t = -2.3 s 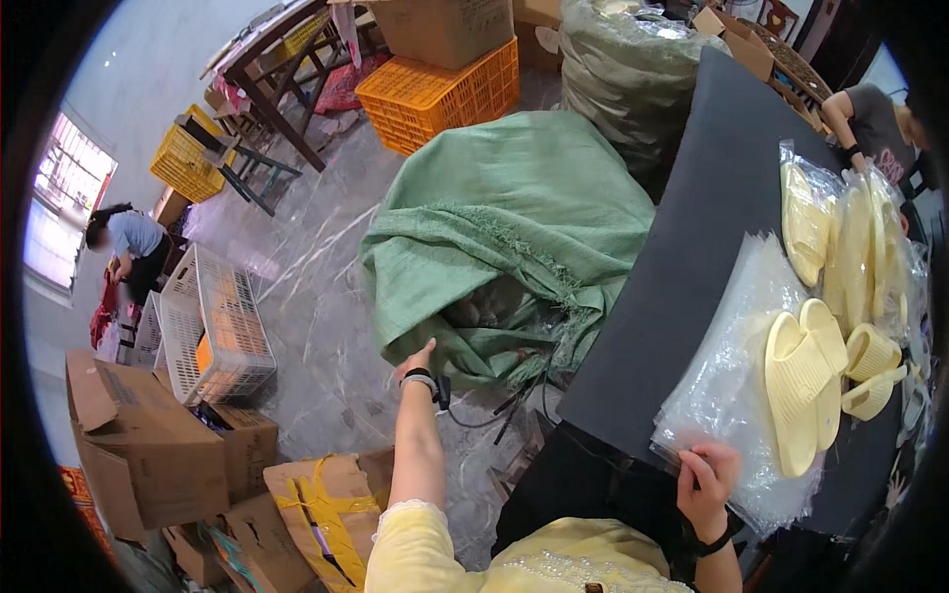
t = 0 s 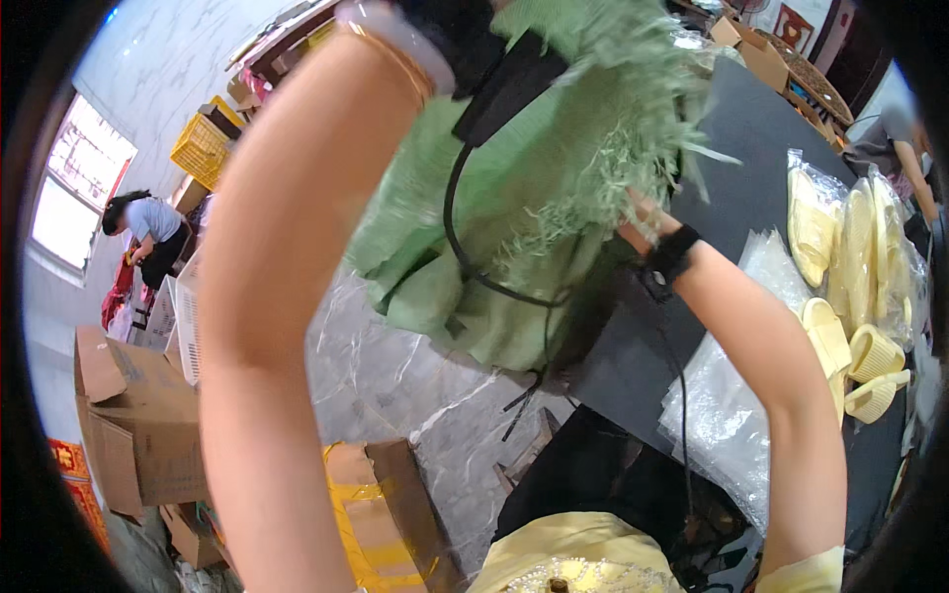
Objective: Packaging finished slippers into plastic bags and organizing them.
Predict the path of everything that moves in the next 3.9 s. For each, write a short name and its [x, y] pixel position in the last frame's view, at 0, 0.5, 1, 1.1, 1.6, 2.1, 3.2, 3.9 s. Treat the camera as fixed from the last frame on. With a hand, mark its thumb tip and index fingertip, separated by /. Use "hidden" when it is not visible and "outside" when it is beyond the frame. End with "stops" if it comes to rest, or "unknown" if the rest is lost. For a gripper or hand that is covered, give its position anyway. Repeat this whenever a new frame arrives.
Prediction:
green woven sack: [512, 193] [555, 197] [612, 201] [609, 205] [573, 221] [601, 202] [563, 211] [584, 199]
left hand: outside [525, 285]/[517, 259] [649, 285]/[647, 269] [623, 288]/[617, 276] [525, 267]/[498, 229] [540, 123]/[530, 112] [573, 277]/[591, 260] [543, 301]/[560, 280]
right hand: [623, 166]/[621, 159] [769, 45]/[744, 37] [849, 127]/[839, 122] [823, 132]/[814, 126] [788, 182]/[782, 175] [762, 185]/[764, 176] [686, 196]/[691, 208] [681, 197]/[686, 209]

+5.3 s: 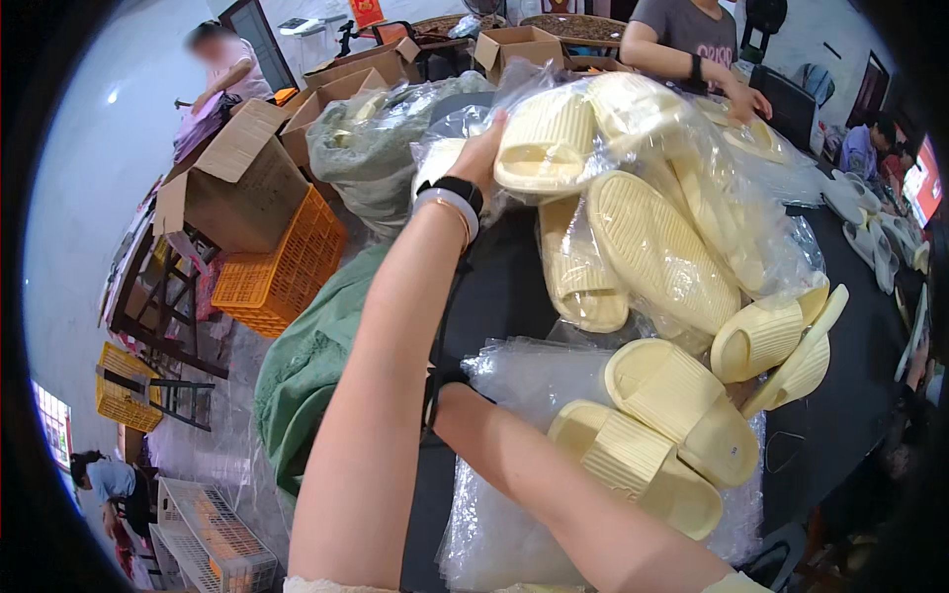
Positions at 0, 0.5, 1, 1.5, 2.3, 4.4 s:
green woven sack: [308, 356] [315, 414] [331, 414] [303, 415] [302, 408] [292, 407]
bagged yellow slippers: [526, 148] [433, 170] stops
bagged pale gray and black slippers: hidden hidden hidden [372, 472] [383, 483] [733, 198]
left hand: [487, 104]/[506, 128] [310, 267]/[319, 277] [354, 470]/[350, 476] [373, 489]/[347, 467] [366, 497]/[366, 483] [698, 275]/[708, 207]
right hand: [354, 344]/[356, 335] [369, 352]/[376, 348] [374, 351]/[395, 348] [373, 350]/[394, 349] [367, 349]/[387, 348] [348, 362]/[355, 354]

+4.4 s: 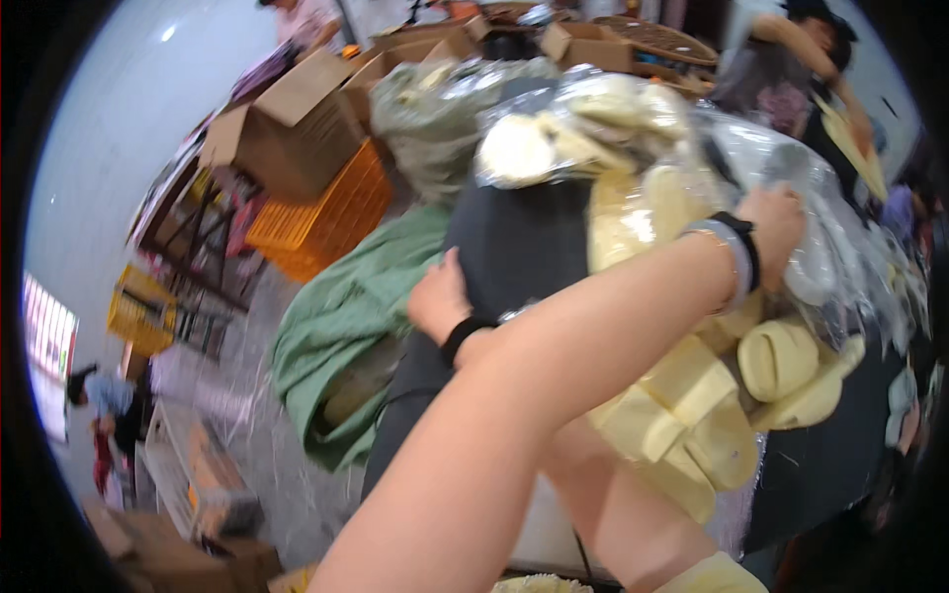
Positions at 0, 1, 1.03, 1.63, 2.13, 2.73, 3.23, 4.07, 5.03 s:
green woven sack: [356, 326] [356, 324] [353, 323] [363, 319] [384, 318] [352, 304] [279, 312] [376, 336] [365, 319]
bagged gray slippers: hidden [421, 358] [417, 359] [410, 351] [353, 349] [221, 124] [686, 88] [660, 99] [660, 99]
left hand: [767, 290]/[787, 232] [454, 346]/[437, 346] [455, 347]/[440, 350] [397, 355]/[394, 366] [318, 330]/[298, 323] [174, 107]/[155, 64] [677, 145]/[700, 99] [353, 381]/[347, 383] [408, 366]/[412, 346]
right hand: [425, 297]/[433, 291] [452, 294]/[468, 294] [449, 294]/[465, 294] [451, 296]/[466, 298] [450, 290]/[467, 294] [435, 301]/[442, 298] [401, 281]/[401, 260] [449, 291]/[460, 294] [457, 292]/[463, 288]

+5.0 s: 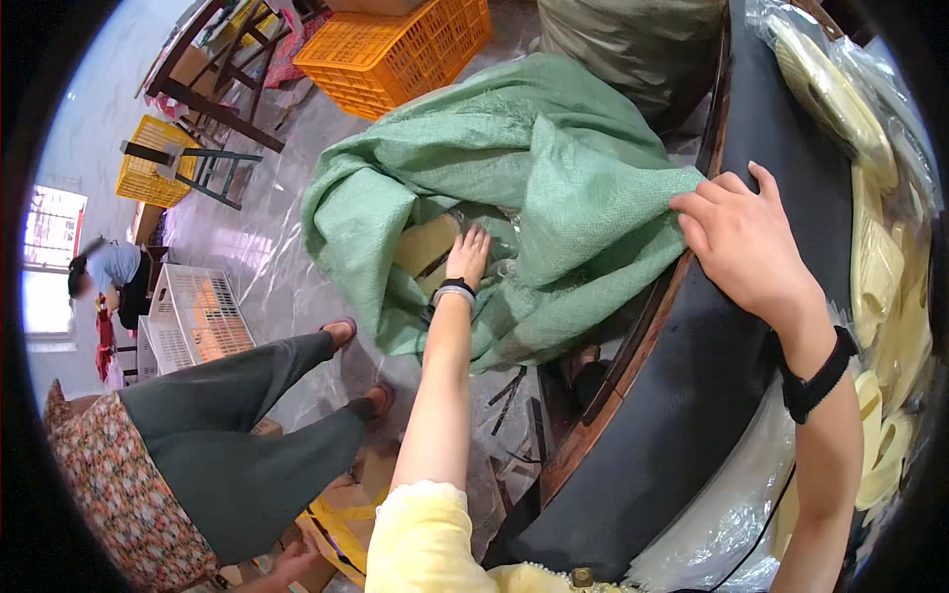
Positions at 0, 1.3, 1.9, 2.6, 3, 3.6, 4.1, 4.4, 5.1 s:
green woven sack: [497, 208] [502, 212] [462, 327] stops
pair of yellow slippers with clear bag: [427, 248] [442, 319] [274, 244] hidden hidden hidden hidden hidden hidden
bagged gray slippers: hidden [464, 289] [263, 151] hidden hidden hidden hidden hidden hidden
left hand: [478, 256]/[488, 231] [459, 312]/[445, 292] [182, 211]/[157, 188] unknown
right hand: [693, 219]/[689, 212] [683, 210]/[685, 212] [683, 227]/[674, 188] outside [808, 587]/[827, 573] [842, 513]/[863, 518] [885, 436]/[905, 436] [884, 458]/[901, 452] [764, 561]/[777, 550]

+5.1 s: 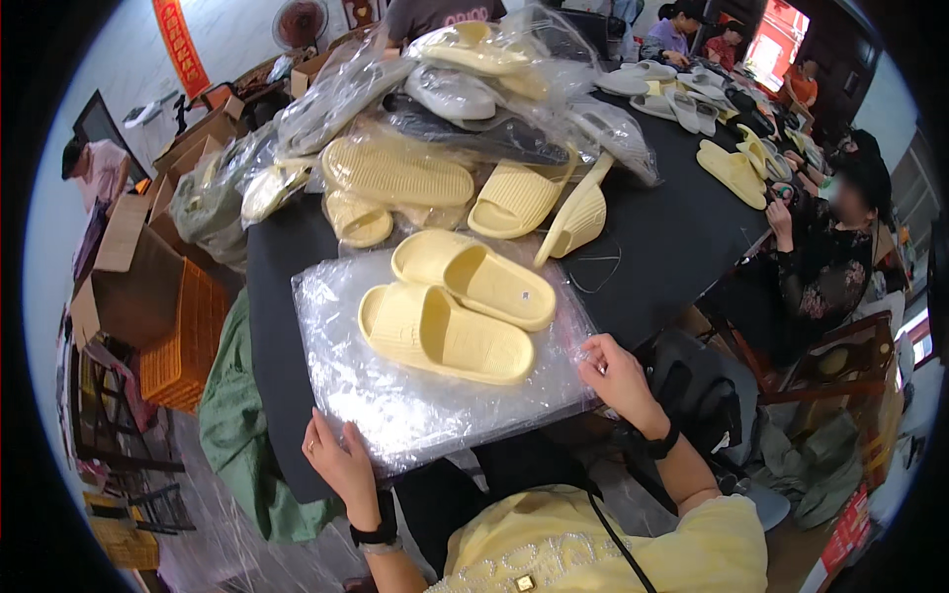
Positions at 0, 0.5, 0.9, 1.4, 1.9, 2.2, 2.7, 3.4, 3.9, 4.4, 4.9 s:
pair of yellow slippers: [541, 205] [541, 205] [587, 193] [713, 95] [659, 150] stops
pair of yellow slippers: [457, 307] [457, 307] [457, 307] [457, 307] [457, 307] [454, 324] [459, 324] [463, 323] [393, 365] [592, 276] [687, 181]
left hand: [346, 428]/[314, 412] [349, 427]/[321, 435] [355, 424]/[328, 431] [361, 422]/[334, 430] [346, 423]/[326, 430] [357, 429]/[332, 440] [356, 428]/[337, 430] [419, 426]/[376, 400] [420, 432]/[386, 407] [419, 435]/[373, 409] [418, 431]/[374, 405]
right hand: [582, 367]/[588, 347] [596, 307]/[620, 267] [638, 157]/[616, 157] [717, 109]/[718, 104] [604, 344]/[613, 342] [597, 354]/[598, 347] [585, 360]/[600, 316] [464, 330]/[474, 299] [398, 376]/[408, 363] [609, 271]/[609, 259] [570, 95]/[594, 73]

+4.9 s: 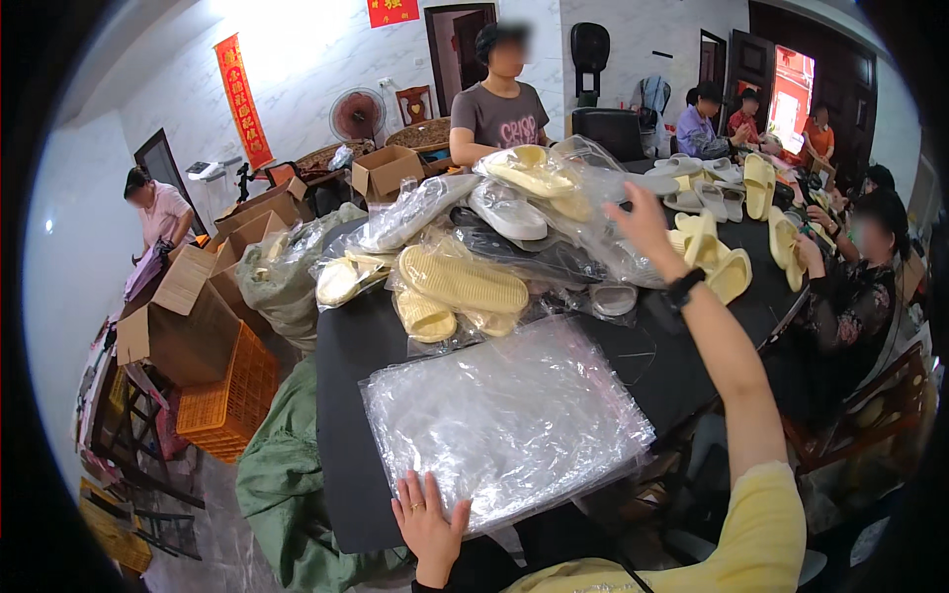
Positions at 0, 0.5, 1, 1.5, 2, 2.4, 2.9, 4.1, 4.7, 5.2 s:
pair of yellow slippers with clear bag: [537, 176] [536, 172] [450, 382] [455, 406] [460, 405] [476, 420] [477, 422] [480, 402] [648, 339] [447, 404]
left hand: [466, 504]/[427, 479] [463, 505]/[423, 479] [465, 505]/[427, 481] [439, 499]/[371, 487] [394, 499]/[393, 495] [425, 526]/[425, 521] [467, 491]/[410, 472] [474, 479]/[412, 461] [491, 497]/[422, 466] [492, 495]/[446, 468]
right hand: [605, 209]/[624, 185] [595, 154]/[579, 149] [572, 383]/[577, 402] [609, 323]/[585, 357] [601, 305]/[593, 324] [603, 353]/[588, 375] [547, 395]/[520, 369] [524, 377]/[511, 371] [683, 319]/[674, 309] [524, 415]/[508, 407]

